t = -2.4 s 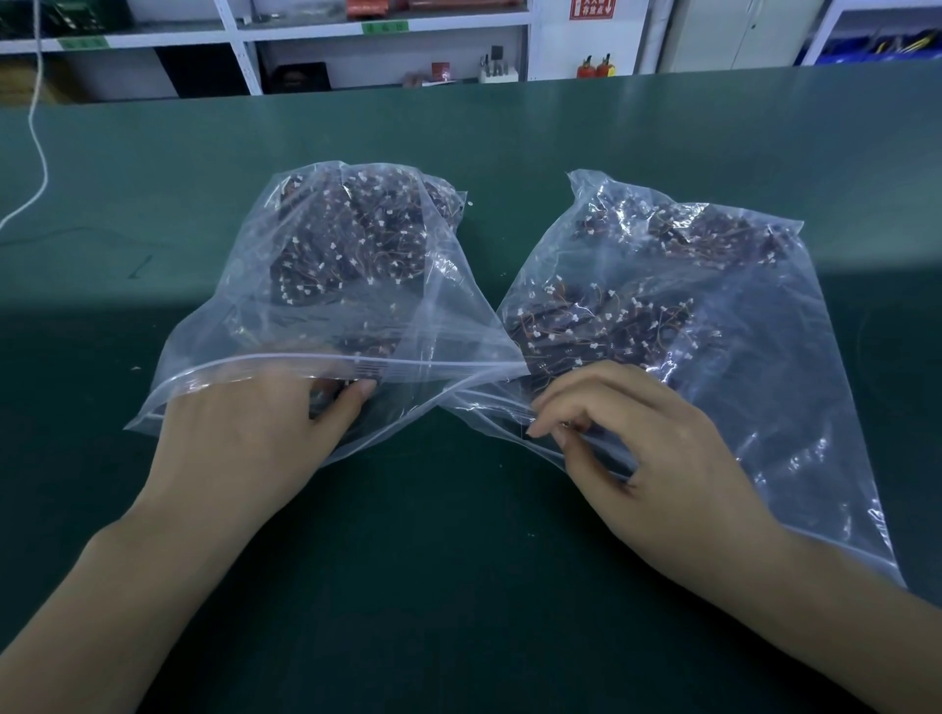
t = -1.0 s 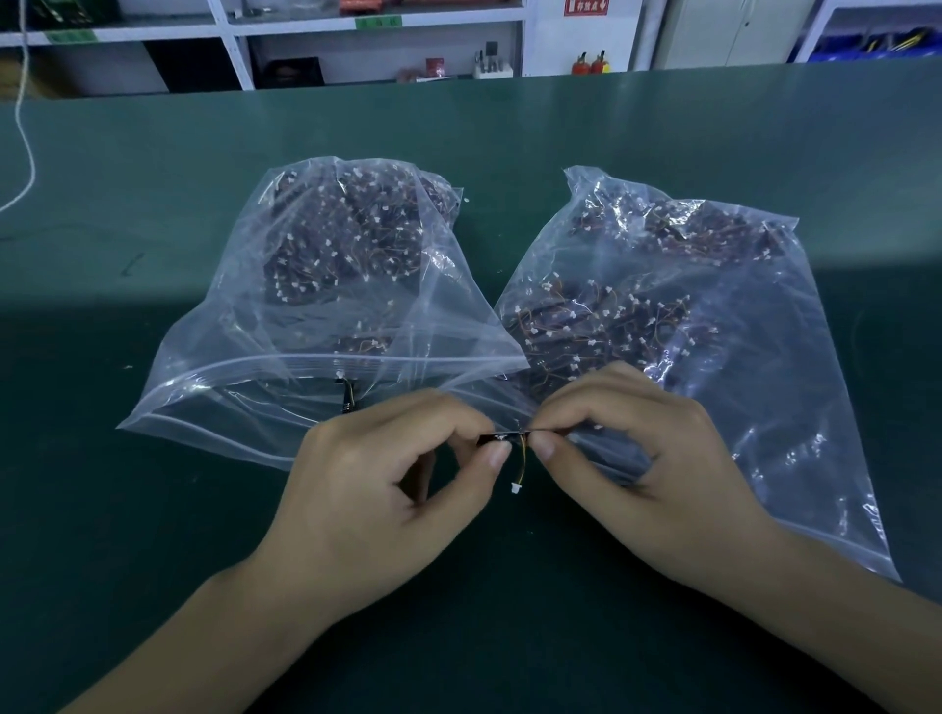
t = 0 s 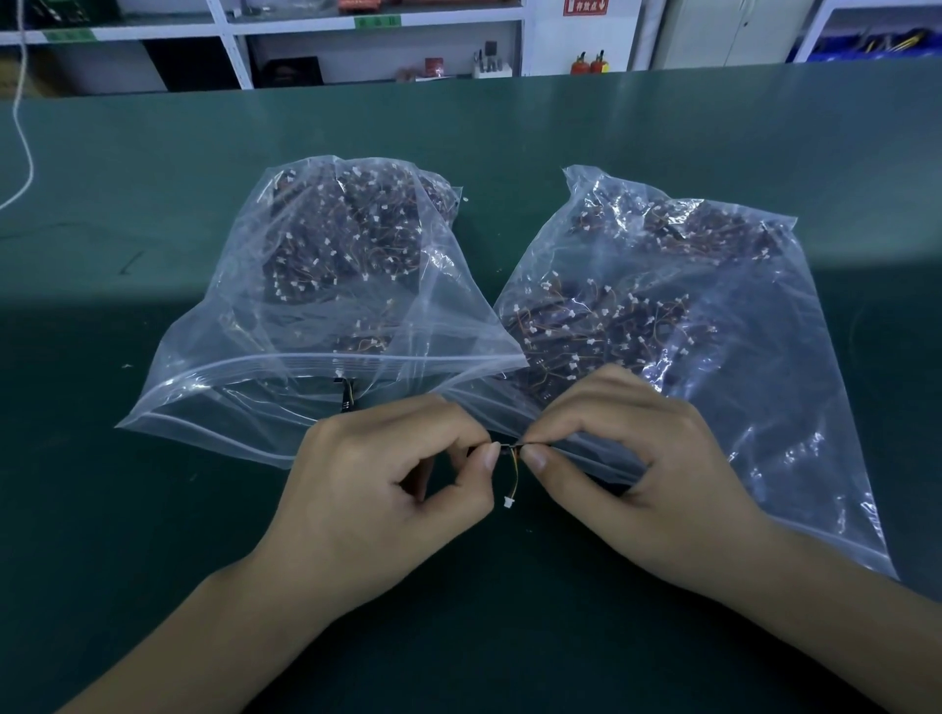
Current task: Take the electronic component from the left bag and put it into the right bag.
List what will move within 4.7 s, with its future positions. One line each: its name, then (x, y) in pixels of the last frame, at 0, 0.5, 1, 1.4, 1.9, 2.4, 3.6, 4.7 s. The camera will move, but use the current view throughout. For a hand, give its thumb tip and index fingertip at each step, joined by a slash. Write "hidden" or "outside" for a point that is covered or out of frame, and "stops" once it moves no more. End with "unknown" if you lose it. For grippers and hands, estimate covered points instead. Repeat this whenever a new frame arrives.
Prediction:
small black wired component: (509, 453) (511, 449) (512, 455) (519, 433) (528, 419) (528, 419) (528, 419) hidden
small black wired component: (347, 393) (347, 393) (347, 393) (347, 393) (347, 393) (347, 393) (383, 392) (512, 437)
left hand: (486, 443)/(469, 472) (488, 439)/(474, 471) (486, 447)/(472, 478) (478, 426)/(488, 416) (503, 449)/(519, 417) (459, 402)/(414, 470) (391, 386)/(369, 399) (483, 432)/(473, 453)
right hand: (529, 446)/(529, 456) (534, 440)/(534, 453) (533, 447)/(534, 457) (552, 444)/(522, 388) (596, 402)/(559, 419) (584, 413)/(551, 425) (555, 426)/(541, 415) (543, 422)/(544, 434)

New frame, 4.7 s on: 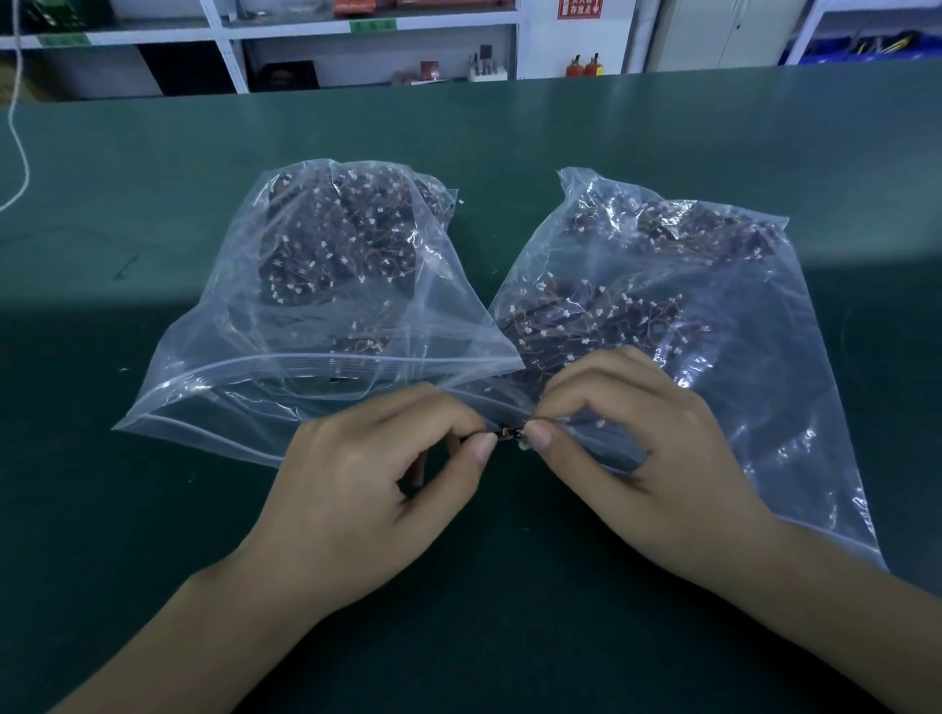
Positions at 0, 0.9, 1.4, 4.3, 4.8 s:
small black wired component: hidden hidden hidden (427, 377) (498, 433)
left hand: (479, 430)/(469, 452) (479, 447)/(475, 468) (479, 445)/(472, 467) (423, 382)/(431, 382) (477, 428)/(477, 422)
right hand: (538, 420)/(539, 433) (525, 440)/(531, 445) (530, 439)/(531, 445) (531, 448)/(529, 412) (522, 443)/(515, 393)

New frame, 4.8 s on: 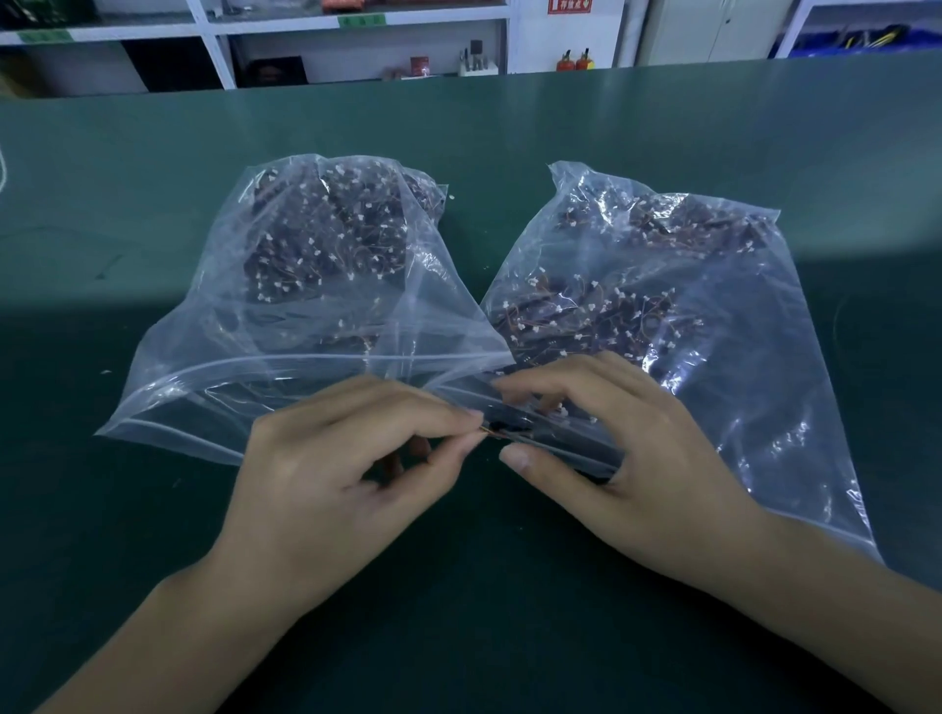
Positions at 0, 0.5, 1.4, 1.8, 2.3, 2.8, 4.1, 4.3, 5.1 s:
small black wired component: (490, 431) (496, 425) (497, 440) (499, 442) (499, 445) (497, 448) (515, 417) stops
left hand: (468, 427)/(468, 421) (477, 420)/(465, 398) (474, 436)/(460, 463) (472, 443)/(459, 470) (470, 446)/(457, 474) (470, 447)/(454, 476) (456, 447)/(482, 431) (487, 429)/(486, 423) (368, 410)/(351, 403)
right hand: (514, 441)/(507, 391) (523, 437)/(503, 419) (516, 436)/(516, 459) (521, 434)/(520, 459) (522, 434)/(520, 462) (519, 441)/(519, 461) (578, 403)/(548, 407) (574, 407)/(543, 412) (569, 412)/(541, 415)

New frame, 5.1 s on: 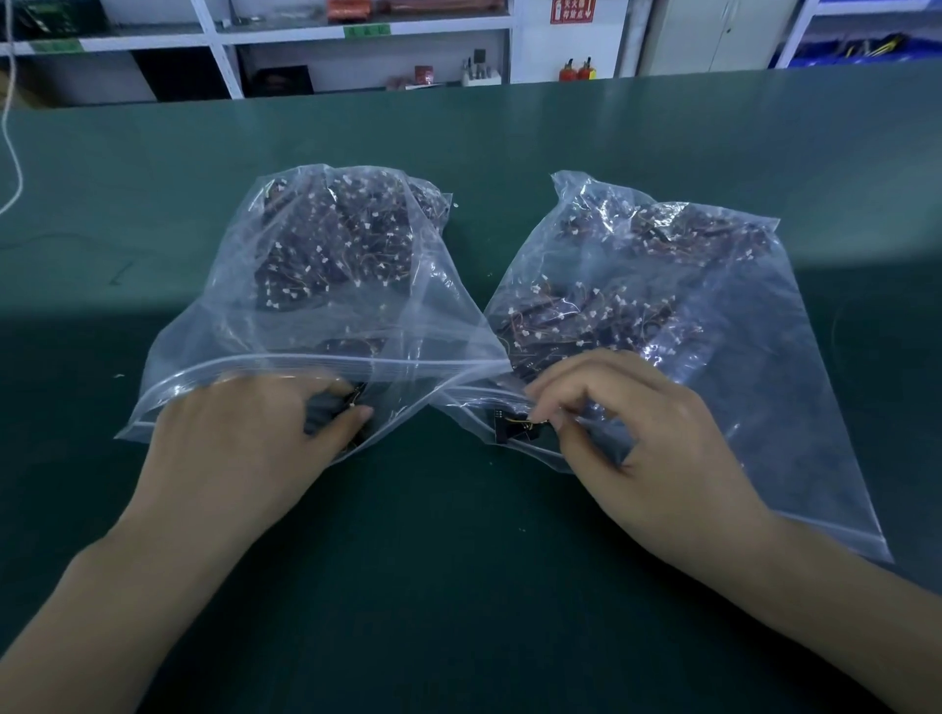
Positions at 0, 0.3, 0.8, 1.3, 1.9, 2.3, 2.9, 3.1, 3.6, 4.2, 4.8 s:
small black wired component: (353, 397) (340, 375) (491, 430) (499, 441) (497, 441) (499, 441) (498, 447) (493, 447) (495, 452) (498, 416) (524, 422)
left hand: (375, 414)/(358, 407) (355, 362)/(342, 393) (443, 417)/(445, 442) (482, 445)/(474, 456) (476, 451)/(460, 470) (478, 448)/(468, 461) (475, 452)/(465, 469) (469, 452)/(459, 467) (471, 458)/(458, 475) (466, 418)/(466, 411) (483, 441)/(500, 432)
right hand: (571, 417)/(544, 419) (566, 426)/(541, 417) (537, 420)/(512, 404) (532, 430)/(521, 439) (526, 429)/(517, 434) (529, 428)/(527, 439) (524, 441)/(530, 449) (521, 440)/(524, 451) (523, 445)/(529, 457) (526, 439)/(521, 405) (573, 412)/(548, 408)

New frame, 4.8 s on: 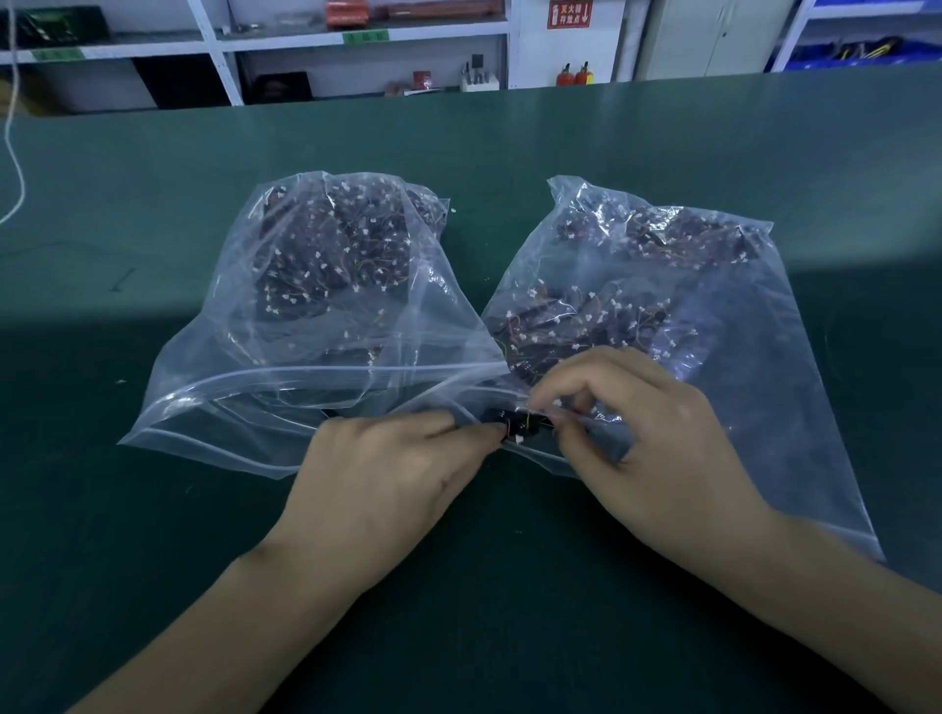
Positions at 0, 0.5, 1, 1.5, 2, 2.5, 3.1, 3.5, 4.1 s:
small black wired component: (333, 414) (336, 419) (339, 424) (435, 406) (494, 461) stops
left hand: (479, 443)/(496, 434) (376, 399)/(346, 440) (362, 410)/(310, 443) (407, 422)/(392, 451) (486, 460)/(472, 475) (464, 454)/(455, 477) stops
right hand: (568, 414)/(543, 410) (565, 422)/(539, 418) (561, 425)/(538, 420) (526, 442)/(518, 404) (525, 428)/(526, 445) (517, 444)/(517, 452) stops

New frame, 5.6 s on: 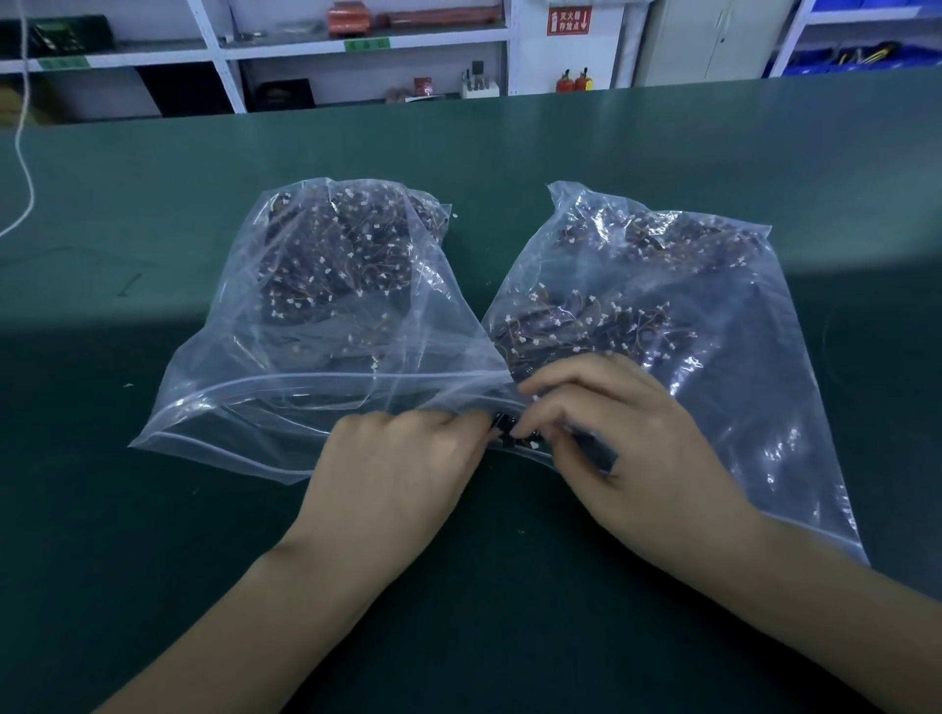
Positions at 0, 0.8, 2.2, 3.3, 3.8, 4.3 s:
left hand: (479, 430)/(462, 446) (489, 446)/(493, 444) (358, 394)/(348, 407) (487, 439)/(494, 429) (489, 436)/(485, 411) (478, 422)/(472, 423)
right hand: (558, 423)/(527, 426) (513, 465)/(485, 433) (516, 459)/(489, 450) (515, 445)/(509, 427) (531, 423)/(522, 426) (559, 393)/(529, 426)

